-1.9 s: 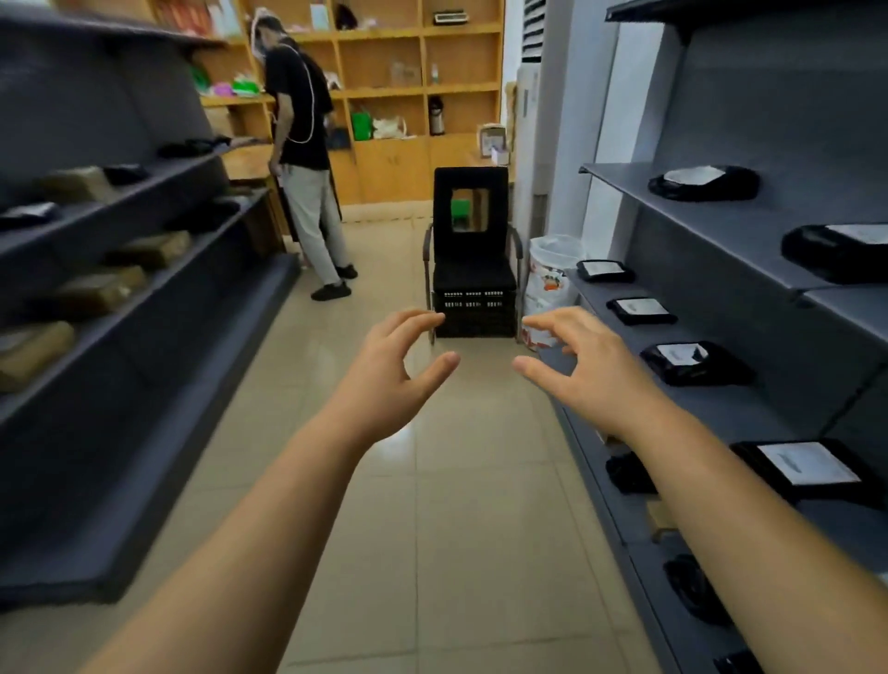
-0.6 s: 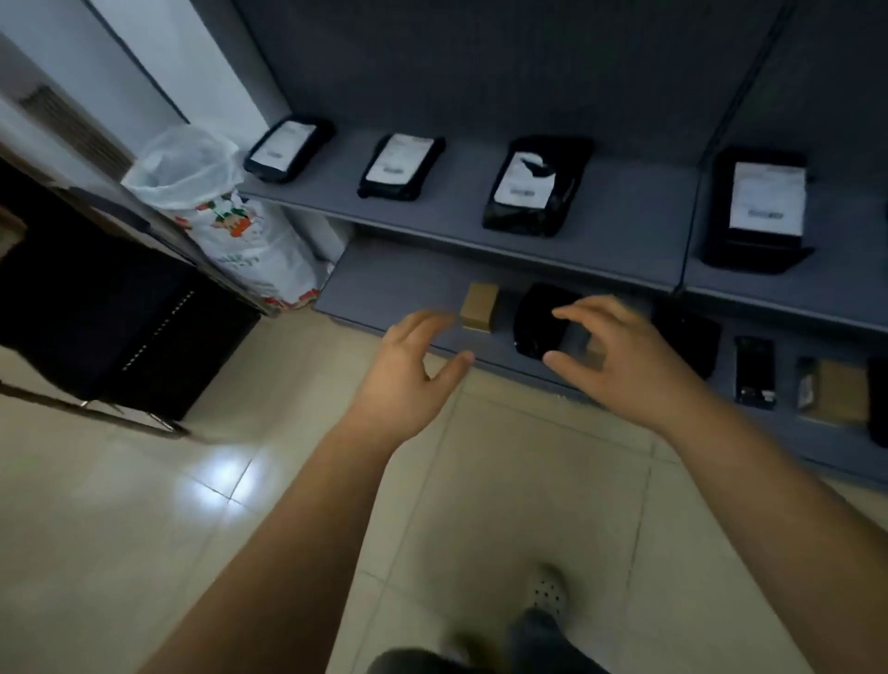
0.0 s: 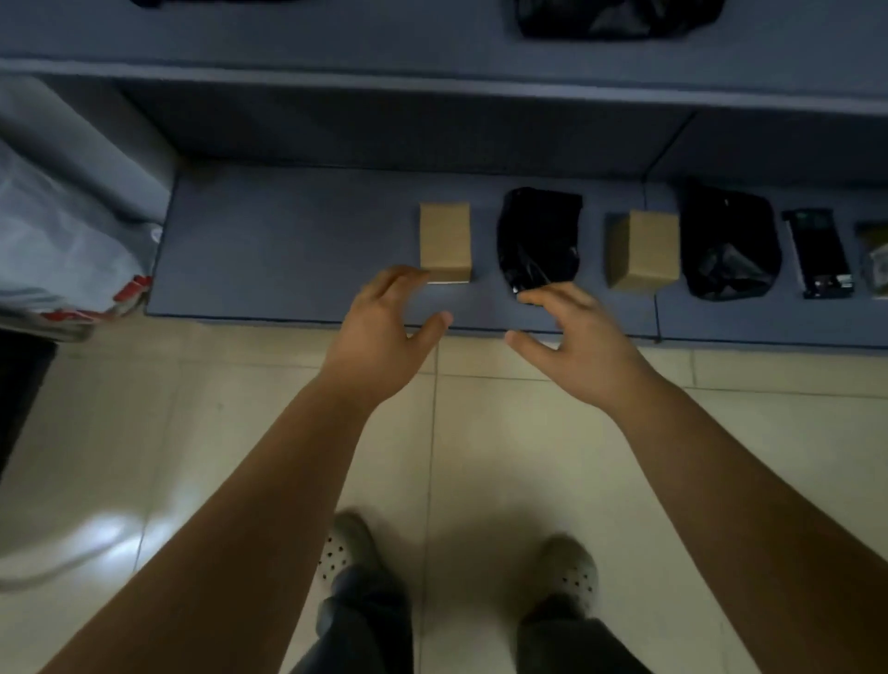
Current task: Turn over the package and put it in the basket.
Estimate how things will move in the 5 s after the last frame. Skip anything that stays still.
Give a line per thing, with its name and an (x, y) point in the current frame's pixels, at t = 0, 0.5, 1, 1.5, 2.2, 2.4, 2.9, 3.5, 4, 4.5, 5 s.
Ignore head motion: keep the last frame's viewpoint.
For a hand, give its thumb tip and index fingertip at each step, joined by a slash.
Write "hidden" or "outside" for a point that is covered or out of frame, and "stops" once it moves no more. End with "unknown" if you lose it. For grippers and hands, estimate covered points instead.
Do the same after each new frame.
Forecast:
small cardboard box with white label: (445, 242) (445, 242) (447, 241) (463, 244) (458, 246) (456, 233) (452, 219) (447, 248) stops
long black plastic mailer: (538, 240) (538, 240) (538, 240) (538, 240) (538, 240) (538, 240) (538, 240) (538, 240) (538, 240) (539, 254) (559, 243)
left hand: (442, 310)/(427, 272) (433, 271)/(421, 238) (432, 269)/(425, 235) (445, 273)/(432, 233) (439, 265)/(428, 240) (436, 268)/(431, 246) (431, 262)/(425, 235) (429, 265)/(424, 248) (530, 269)/(528, 236) (534, 277)/(526, 247) (542, 259)/(535, 221)
right hand: (509, 331)/(517, 293) (471, 275)/(476, 246) (459, 276)/(458, 253) (476, 246)/(478, 234) (468, 258)/(468, 248) (468, 274)/(471, 242) (467, 262)/(475, 223) (458, 271)/(462, 250) (562, 267)/(574, 241) (555, 263)/(559, 253) (577, 239)/(563, 248)

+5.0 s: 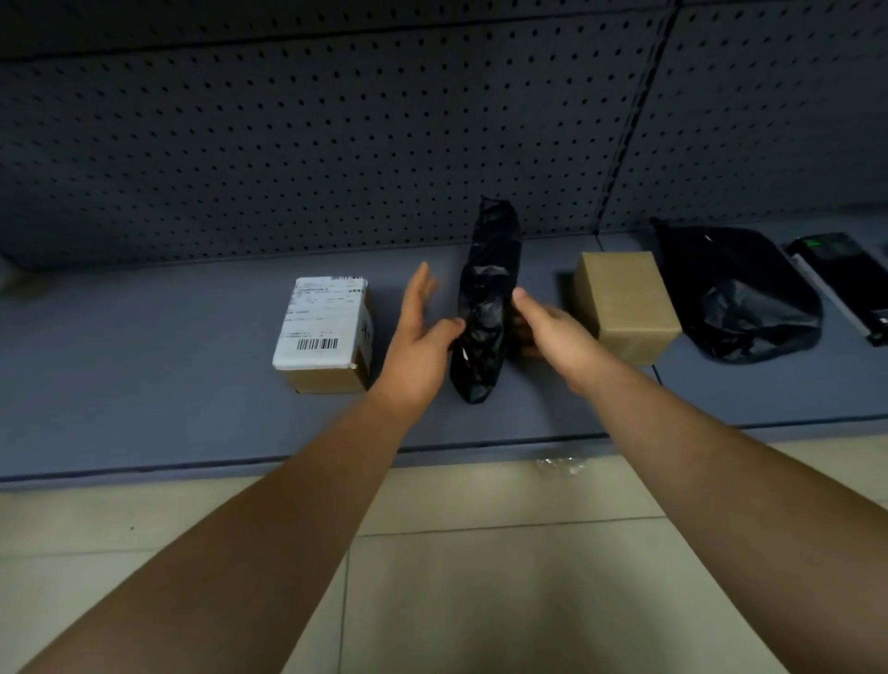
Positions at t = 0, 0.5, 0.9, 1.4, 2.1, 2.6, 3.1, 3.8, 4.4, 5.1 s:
long black plastic mailer: (486, 302) (490, 305) (491, 320) (479, 263) (477, 320) (477, 312) stops
cardboard box with handwritten shipping label: (626, 304) (626, 304) (626, 304) (626, 304) (626, 304) (626, 304) (618, 305) (617, 307) (609, 299) (633, 267)
left hand: (456, 320)/(436, 268) (470, 340)/(465, 316) (465, 344)/(457, 328) (453, 331)/(433, 290) (449, 349)/(436, 324) (573, 326)/(557, 277) (632, 335)/(606, 284) (644, 342)/(630, 279) (639, 324)/(624, 294) (633, 300)/(618, 279)
right hand: (504, 284)/(497, 311) (542, 309)/(533, 301) (515, 356)/(523, 330) (510, 320)/(521, 290) (500, 350)/(516, 325) (650, 322)/(658, 276) (663, 340)/(654, 288) (682, 300)/(671, 290) (675, 310)/(653, 309) (675, 304)/(681, 264)

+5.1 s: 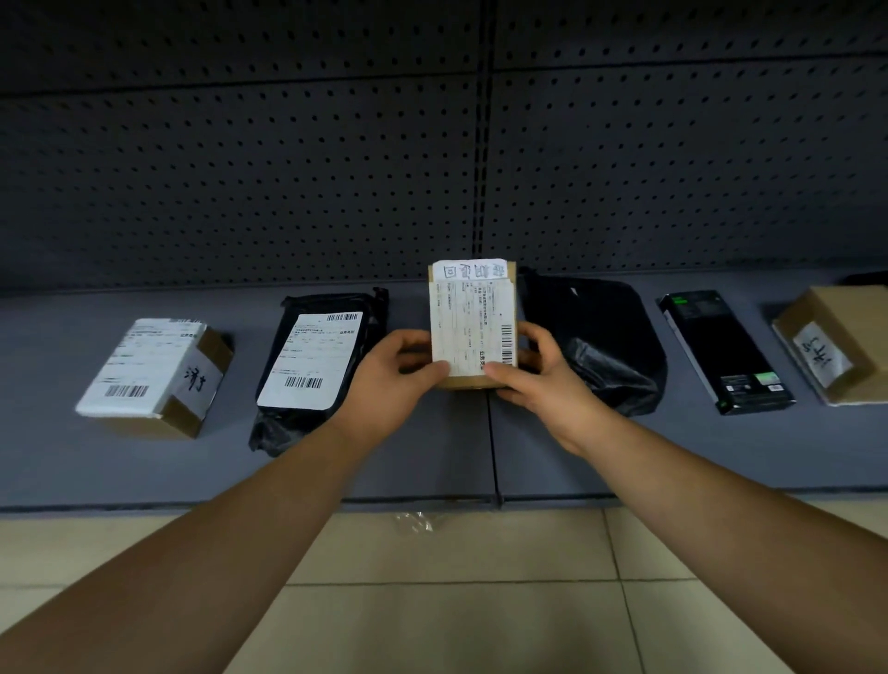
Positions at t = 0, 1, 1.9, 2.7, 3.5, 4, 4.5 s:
cardboard box with handwritten shipping label: (473, 322) (464, 305) (480, 286) hidden hidden hidden hidden
left hand: (443, 362)/(434, 339) (431, 335)/(415, 341) (407, 320)/(403, 306) unknown
right hand: (484, 368)/(503, 325) (490, 305)/(492, 291) (508, 335)/(492, 333) unknown

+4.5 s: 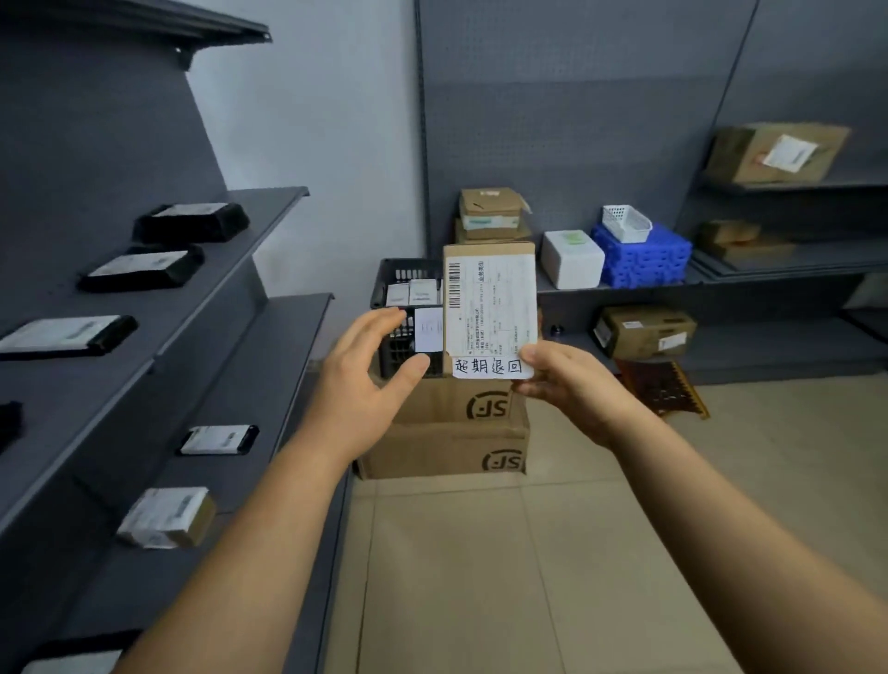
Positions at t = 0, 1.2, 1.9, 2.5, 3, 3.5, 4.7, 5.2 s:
cardboard box with handwritten shipping label: (490, 311) (474, 221) (478, 267) (482, 296) (484, 317) (483, 304) hidden hidden
left hand: (420, 353)/(407, 310) (442, 231)/(440, 221) (456, 258)/(451, 257) (459, 273)/(455, 271) (455, 273)/(450, 276) (448, 268)/(444, 266) (342, 362)/(293, 358) unknown
right hand: (517, 351)/(498, 351) (483, 230)/(478, 239) (488, 270)/(484, 277) (491, 296)/(490, 305) (493, 318)/(491, 321) (482, 293)/(489, 294) (346, 326)/(304, 318) outside

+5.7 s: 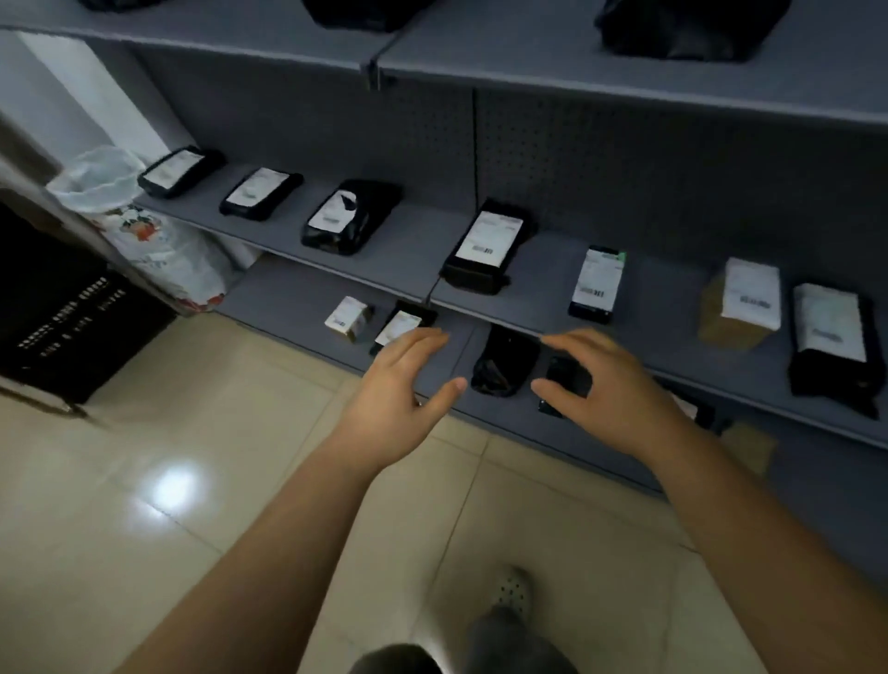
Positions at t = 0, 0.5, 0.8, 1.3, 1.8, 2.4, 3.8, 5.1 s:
left hand: (461, 376)/(448, 334) (461, 384)/(460, 365) (477, 378)/(476, 357) (487, 374)/(490, 352) (488, 350)/(495, 344) (491, 369)/(491, 351) (536, 396)/(541, 376) (541, 402)/(546, 388)
right hand: (535, 380)/(538, 336) (496, 395)/(508, 379) (497, 386)/(508, 371) (498, 379)/(507, 363) (516, 364)/(511, 359) (524, 366)/(529, 364) (559, 394)/(565, 382) (562, 397)/(564, 390)

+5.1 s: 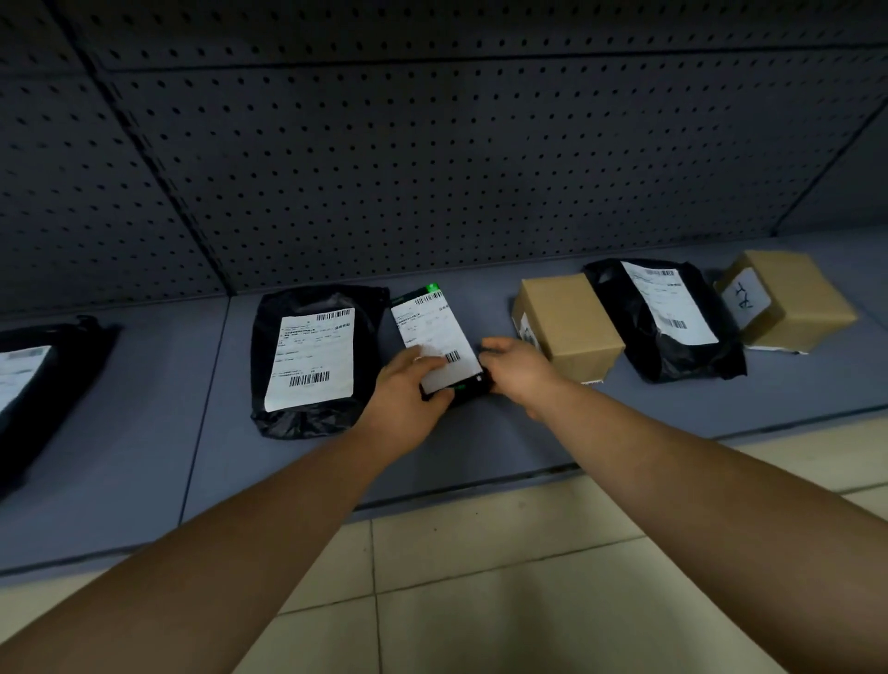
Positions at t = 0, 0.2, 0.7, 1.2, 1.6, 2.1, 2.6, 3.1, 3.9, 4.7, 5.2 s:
slim black and green box: (438, 343) (438, 347) (456, 302) (455, 337) (459, 343) stops
left hand: (445, 392)/(439, 358) (435, 391)/(419, 345) (429, 372)/(433, 306) (442, 390)/(431, 342) (490, 352)/(475, 309) (570, 369)/(546, 351) (583, 369)/(543, 301) (573, 347)/(544, 315) (575, 346)/(552, 334) (539, 326)/(529, 315) (557, 330)/(542, 335)
right hand: (480, 359)/(473, 347) (476, 379)/(464, 369) (473, 369)/(484, 343) (479, 382)/(476, 363) (546, 327)/(549, 304) (580, 335)/(577, 313) (594, 314)/(592, 311) (606, 303)/(596, 303) (613, 349)/(600, 302) (605, 356)/(578, 310) (609, 330)/(616, 344)

